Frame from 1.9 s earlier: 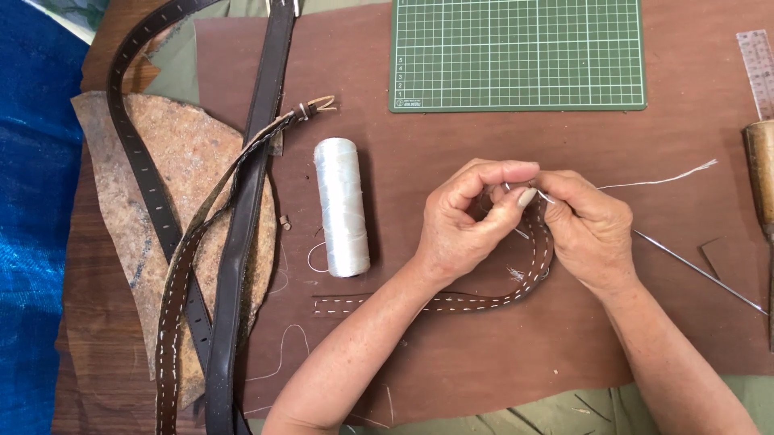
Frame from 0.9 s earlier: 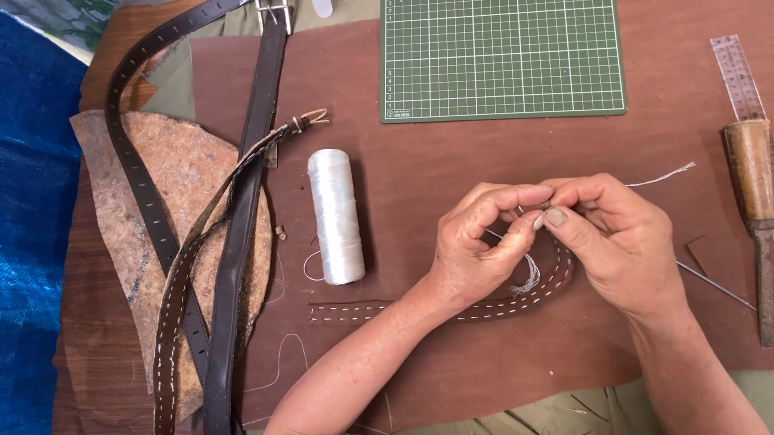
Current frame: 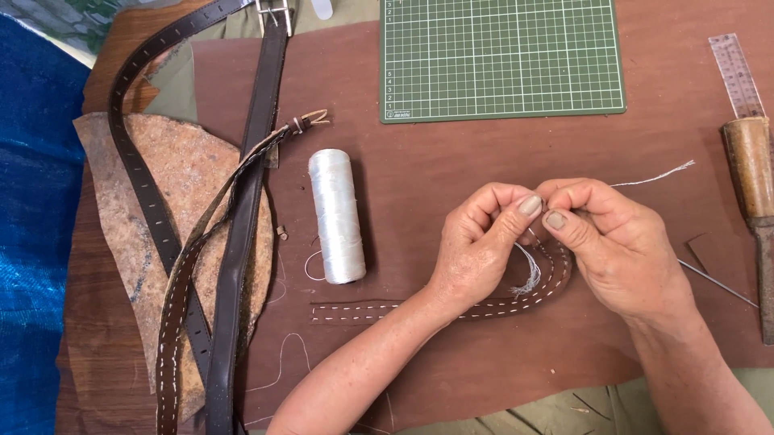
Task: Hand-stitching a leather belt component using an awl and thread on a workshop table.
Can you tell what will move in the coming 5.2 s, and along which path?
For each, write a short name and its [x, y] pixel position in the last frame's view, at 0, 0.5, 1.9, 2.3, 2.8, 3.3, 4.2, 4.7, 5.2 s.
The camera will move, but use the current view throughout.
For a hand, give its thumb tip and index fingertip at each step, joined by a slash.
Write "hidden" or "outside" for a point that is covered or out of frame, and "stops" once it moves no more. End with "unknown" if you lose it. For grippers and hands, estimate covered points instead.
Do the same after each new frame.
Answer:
short brown leather strap with white stitching: [553, 284] [542, 285] [553, 294] [557, 312] [552, 305] [549, 298] [553, 285] [562, 318] [553, 312]
length of white stitching thread: [635, 184] [622, 182] [617, 185] [630, 194] [616, 190] [613, 185] [608, 179] [651, 190] [681, 181]
left hand: [533, 202]/[537, 213] [526, 198]/[528, 212] [550, 198]/[560, 201] [558, 208]/[549, 222] [551, 196]/[545, 223] [549, 192]/[540, 220] [559, 191]/[551, 220] [558, 210]/[550, 226] [539, 207]/[531, 234]
right hand: [552, 217]/[547, 219] [540, 215]/[537, 224] [553, 224]/[558, 238] [554, 230]/[560, 242] [543, 231]/[551, 245] [547, 224]/[548, 239] [564, 220]/[556, 236] [572, 212]/[565, 222] [579, 191]/[563, 196]

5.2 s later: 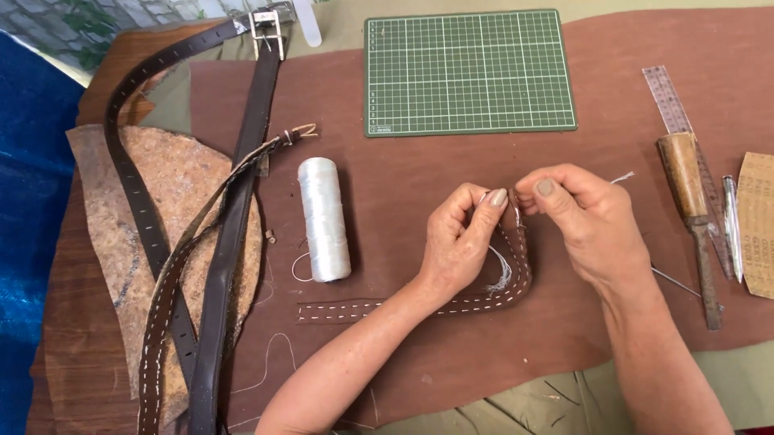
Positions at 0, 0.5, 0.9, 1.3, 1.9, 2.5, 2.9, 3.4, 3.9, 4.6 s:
short brown leather strap with white stitching: [516, 286] [523, 285] [515, 286] [514, 274] [521, 271] [512, 267] [513, 265] [500, 292] [491, 301] [486, 317]
length of white stitching thread: [619, 179] [620, 177] [613, 178] [603, 178] [597, 177] [585, 178] [598, 174] [560, 203] stops
left hand: [501, 196]/[496, 220] [505, 199]/[496, 226] [515, 206]/[522, 215] [512, 198]/[512, 209] [513, 204]/[526, 214] [506, 201]/[516, 209] [497, 194]/[503, 207] [472, 205]/[480, 211] [444, 212]/[453, 215] [436, 213]/[444, 213]
right hand: [535, 184]/[523, 190] [514, 186]/[518, 204] [512, 181]/[518, 204] [525, 173]/[508, 197] [522, 188]/[523, 209] [510, 187]/[513, 207] [503, 173]/[500, 192] [491, 230]/[476, 201] [470, 242]/[471, 217] [475, 239]/[480, 217]

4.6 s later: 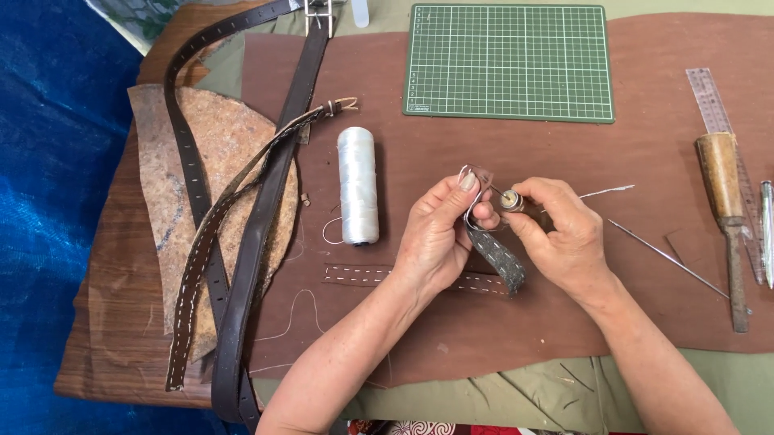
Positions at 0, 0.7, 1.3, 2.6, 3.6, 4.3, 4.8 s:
short brown leather strap with white stitching: [513, 280] [514, 271] [504, 280] [528, 271] [518, 276] stops
length of white stitching thread: [599, 192] [599, 192] [575, 200] [524, 212] [513, 214] [533, 214] [527, 212]
left hand: [473, 177]/[481, 179] [482, 181]/[489, 183] [493, 193]/[493, 183] [503, 200]/[505, 198] [502, 200]/[500, 203] [505, 203]/[503, 208] [503, 202]/[502, 209]
right hand: [507, 210]/[514, 188] [506, 207]/[498, 194] [490, 225]/[507, 224] [521, 214]/[520, 202] [512, 232]/[513, 192] [545, 186]/[537, 192] [522, 173]/[515, 184]

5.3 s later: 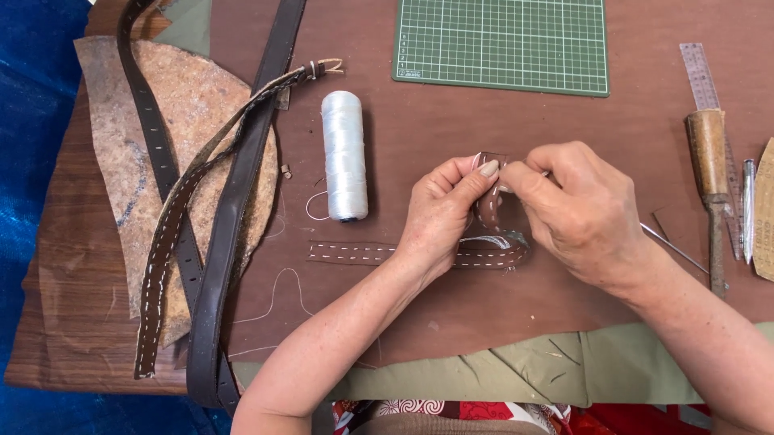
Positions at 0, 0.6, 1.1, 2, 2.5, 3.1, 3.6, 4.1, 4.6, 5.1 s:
short brown leather strap with white stitching: [515, 251] [513, 251] [516, 258] [492, 303] [498, 302] [505, 306] [498, 307] [505, 313] [504, 309] [515, 313]
wooden-handled stitching awl: hidden [505, 195] [521, 225] [505, 185] [513, 237] [526, 245] [537, 252] [543, 247] [530, 231] hidden
length of white stitching thread: [504, 188] [517, 188] [521, 185] [550, 168] [538, 166] [548, 168] [548, 167] [549, 166] [546, 167] [542, 167]
left hand: [494, 166]/[497, 176] [495, 166]/[504, 176] [513, 195]/[519, 195] [481, 164]/[478, 167] [491, 166]/[484, 171] [501, 176]/[495, 187] [517, 190]/[512, 196] [517, 186]/[526, 193] [513, 196]/[520, 191] [524, 205]/[525, 198]
right hand: [537, 164]/[510, 175] [526, 172]/[518, 176] [537, 148]/[527, 156] [501, 194]/[491, 162] [510, 239]/[493, 252] [524, 251]/[506, 249] [538, 258]/[525, 244] [543, 257]/[539, 235] [532, 237]/[520, 220] [548, 209]/[547, 172]

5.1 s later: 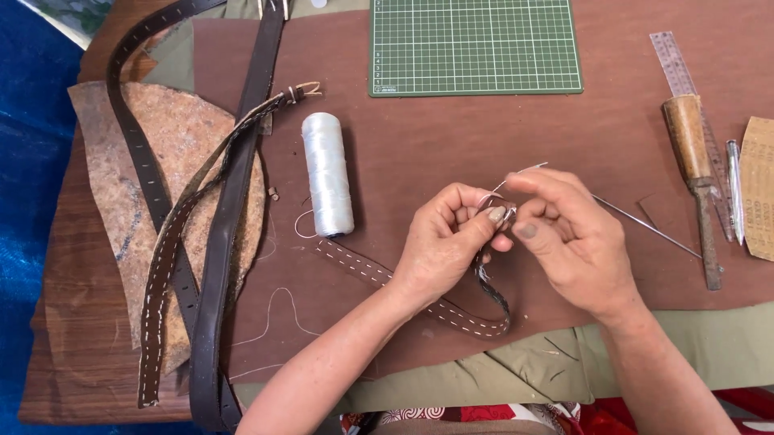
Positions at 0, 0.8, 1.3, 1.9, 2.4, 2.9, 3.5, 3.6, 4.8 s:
length of white stitching thread: [514, 174] [512, 174] [512, 171] [502, 205] [497, 199] [500, 197] [495, 200] [493, 206] [503, 194]
left hand: [499, 213]/[501, 206] [505, 212]/[507, 205] [487, 197]/[488, 197] [486, 199]/[481, 200] [484, 199]/[479, 200] [480, 196]/[475, 197] stops
right hand: [522, 215]/[518, 179] [520, 194]/[509, 199] [497, 216]/[496, 194] [521, 207]/[517, 203] [511, 189]/[501, 189] [517, 192]/[514, 189] [519, 204]/[514, 199] [505, 201]/[505, 197] [508, 175]/[508, 178]

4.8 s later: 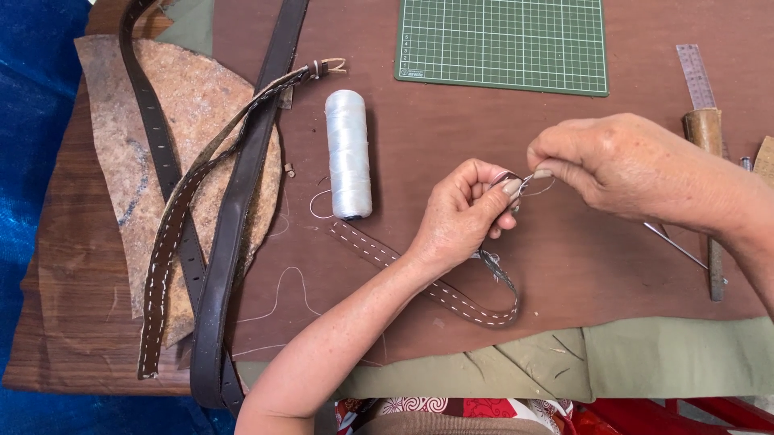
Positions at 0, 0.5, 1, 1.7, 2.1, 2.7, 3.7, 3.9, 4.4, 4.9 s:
short brown leather strap with white stitching: [513, 312] [518, 307] [529, 318] [522, 297] [521, 276] [499, 280] [533, 282] [512, 266] [516, 258] [530, 281]
wooden-handled stitching awl: hidden [514, 200] hidden hidden hidden [525, 221] [563, 226] [598, 212] [612, 239] [648, 190]
length of white stitching thread: [538, 186] [535, 189] [520, 212] [548, 209] [563, 189] [596, 147] [570, 162] [511, 184] [498, 163] [521, 205]
left hand: [514, 185]/[509, 186] [506, 178]/[506, 180] [482, 195]/[478, 196] [493, 170]/[485, 174] [504, 154]/[497, 159] [502, 159]/[504, 159] [513, 177]/[518, 179] [476, 155]/[478, 159] [482, 144]/[492, 134] [506, 181]/[505, 175]
right hand: [545, 167]/[545, 171] [550, 177]/[546, 184] [542, 202]/[539, 211] [573, 190]/[566, 188] unknown

